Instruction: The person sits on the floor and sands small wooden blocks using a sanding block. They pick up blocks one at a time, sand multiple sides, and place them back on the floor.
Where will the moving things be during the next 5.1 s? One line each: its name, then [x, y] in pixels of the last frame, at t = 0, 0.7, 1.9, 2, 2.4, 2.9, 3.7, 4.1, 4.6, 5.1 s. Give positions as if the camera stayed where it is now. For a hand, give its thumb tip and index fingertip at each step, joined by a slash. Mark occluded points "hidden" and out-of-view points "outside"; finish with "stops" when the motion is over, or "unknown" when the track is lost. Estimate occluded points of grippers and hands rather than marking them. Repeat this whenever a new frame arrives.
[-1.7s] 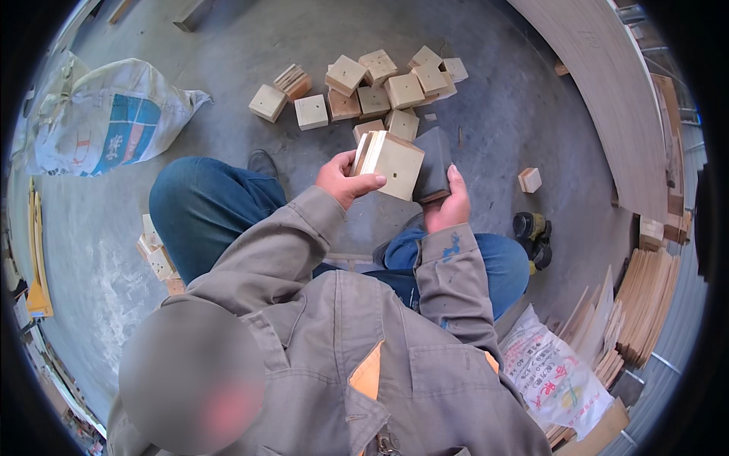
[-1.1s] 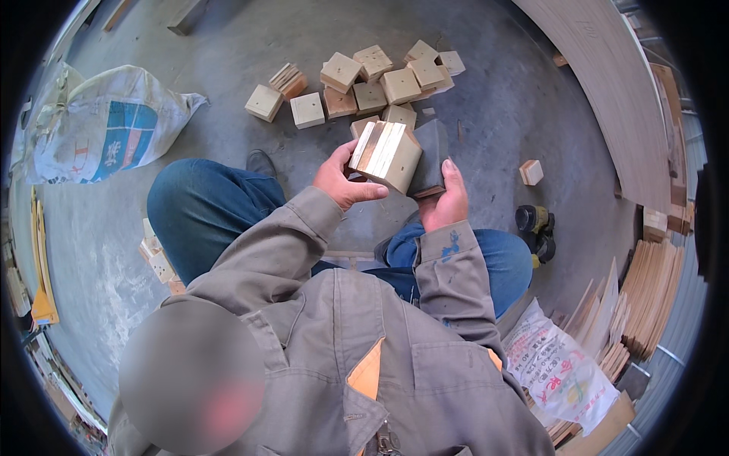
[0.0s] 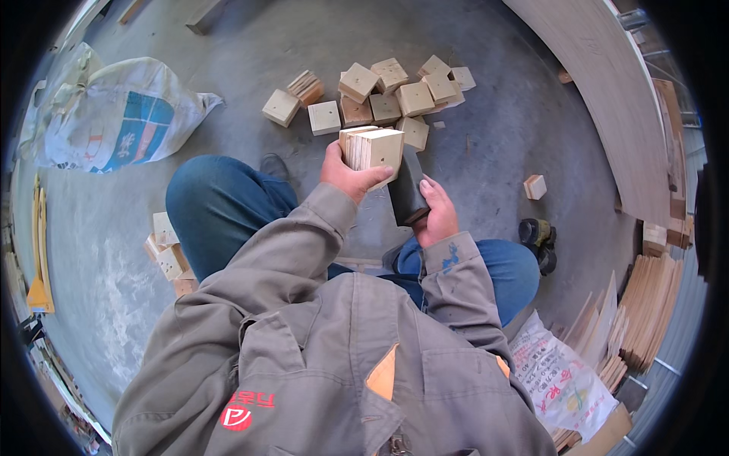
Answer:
layered plywood block: [374, 154] [387, 174] [393, 177] [390, 179] [403, 199] [395, 194] [403, 200] [393, 195] [394, 196] [403, 194]
dark gray sanding block: [408, 187] [428, 160] [439, 178] [431, 179] [427, 178] [422, 182] [423, 184] [416, 184] [417, 185] [439, 186]
left hand: [390, 169]/[356, 140] [385, 201]/[373, 154] [385, 204]/[383, 156] [381, 203]/[384, 158] [389, 215]/[404, 175] [385, 214]/[399, 174] [388, 217]/[406, 180] [382, 213]/[397, 175] [382, 214]/[394, 174] [392, 221]/[396, 168]
right hand: [426, 182]/[416, 172] [433, 185]/[441, 164] [444, 193]/[450, 177] [438, 195]/[444, 179] [434, 183]/[439, 175] [429, 185]/[433, 176] [434, 185]/[434, 180] [428, 185]/[430, 180] [429, 186]/[430, 181] [448, 183]/[449, 177]

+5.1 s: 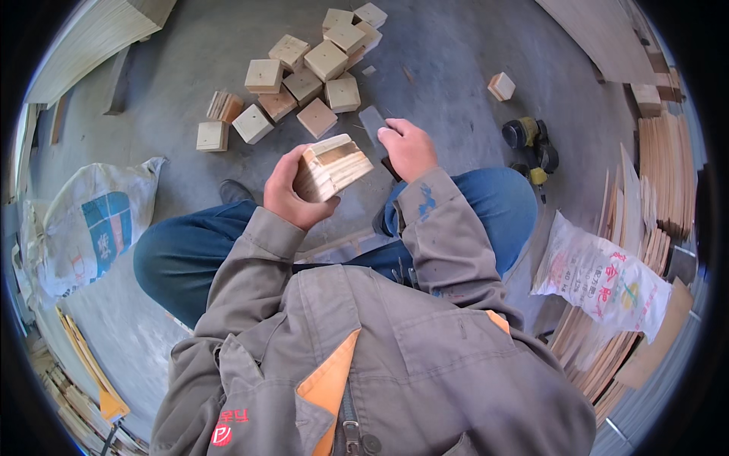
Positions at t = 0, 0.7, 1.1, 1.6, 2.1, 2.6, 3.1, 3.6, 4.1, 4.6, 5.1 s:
layered plywood block: [333, 168] [318, 172] [320, 173] [316, 177] [322, 172] [321, 160] [290, 148] [265, 150] [283, 153] [272, 152] [293, 161]
dark gray sanding block: [377, 137] [330, 145] [331, 143] [326, 148] [348, 143] [370, 133] [344, 137] [323, 155] [336, 141] [330, 155] [339, 133]
left hand: [335, 199]/[312, 146] [329, 193]/[305, 149] [331, 195]/[306, 150] [328, 199]/[305, 154] [327, 196]/[304, 149] [318, 192]/[300, 135] [262, 152]/[265, 123] [242, 147]/[263, 133] [265, 149]/[284, 138] [254, 145]/[275, 135] [279, 155]/[285, 137]
right hand: [383, 130]/[386, 122] [343, 160]/[344, 135] [345, 159]/[343, 134] [344, 163]/[342, 138] [355, 154]/[353, 132] [377, 141]/[380, 121] [355, 158]/[355, 127] [331, 182]/[331, 143] [339, 162]/[339, 129] [335, 175]/[333, 142] [341, 161]/[342, 129]

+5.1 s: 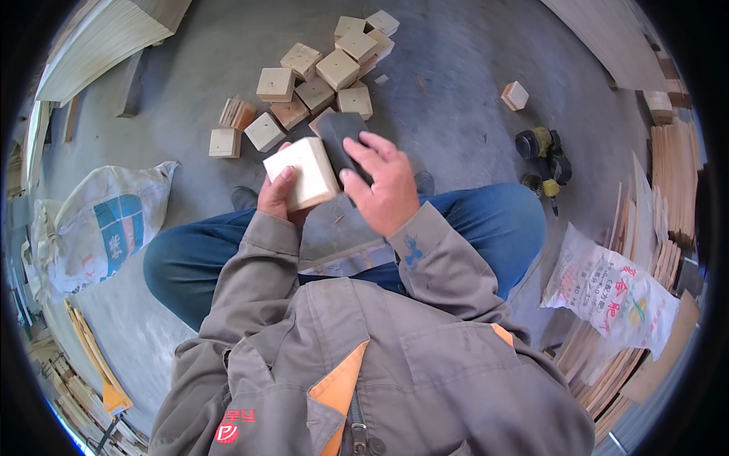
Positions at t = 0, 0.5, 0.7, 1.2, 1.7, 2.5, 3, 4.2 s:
layered plywood block: [302, 173] [309, 179] [284, 165] [298, 170] [315, 178] [320, 177] [317, 175] [325, 179]
dark gray sanding block: [346, 147] [352, 137] [343, 159] [350, 143] [355, 139] [359, 142] [363, 147] [364, 152]
left hand: [288, 168]/[295, 148] [297, 173]/[294, 146] [268, 160]/[279, 145] [283, 165]/[283, 144] [317, 184]/[283, 134] [328, 205]/[299, 146] [320, 210]/[296, 143] [342, 216]/[302, 148]
right hand: [348, 176]/[350, 143] [352, 167]/[353, 136] [346, 191]/[341, 159] [351, 181]/[347, 149] [363, 155]/[365, 127] [368, 163]/[369, 126] [367, 178]/[371, 121] [367, 150]/[367, 115]

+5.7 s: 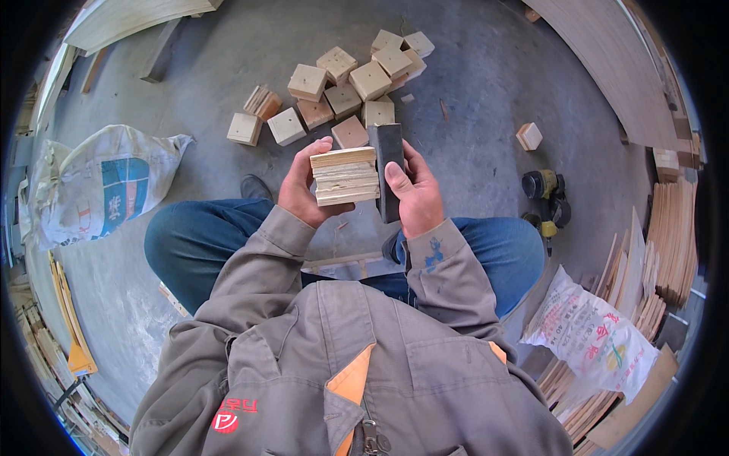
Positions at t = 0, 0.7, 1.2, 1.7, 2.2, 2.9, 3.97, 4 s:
layered plywood block: [345, 177] [325, 168] [328, 178] [292, 148] [326, 163] [328, 169] stops
dark gray sanding block: [390, 171] [374, 179] [371, 166] [378, 181] [376, 178] [368, 174] [389, 167] [388, 168]
left hand: [353, 210]/[326, 143] [321, 184]/[310, 138] [311, 170]/[325, 151] [254, 143]/[280, 128] [292, 150]/[320, 145] [330, 176]/[335, 151] [337, 188]/[309, 138] [338, 189]/[309, 138]
right hand: [387, 165]/[392, 139] [367, 181]/[376, 147] [369, 169]/[379, 139] [371, 177]/[384, 154] [377, 168]/[373, 149] [362, 174]/[377, 148] [383, 190]/[403, 152] [382, 191]/[402, 152]

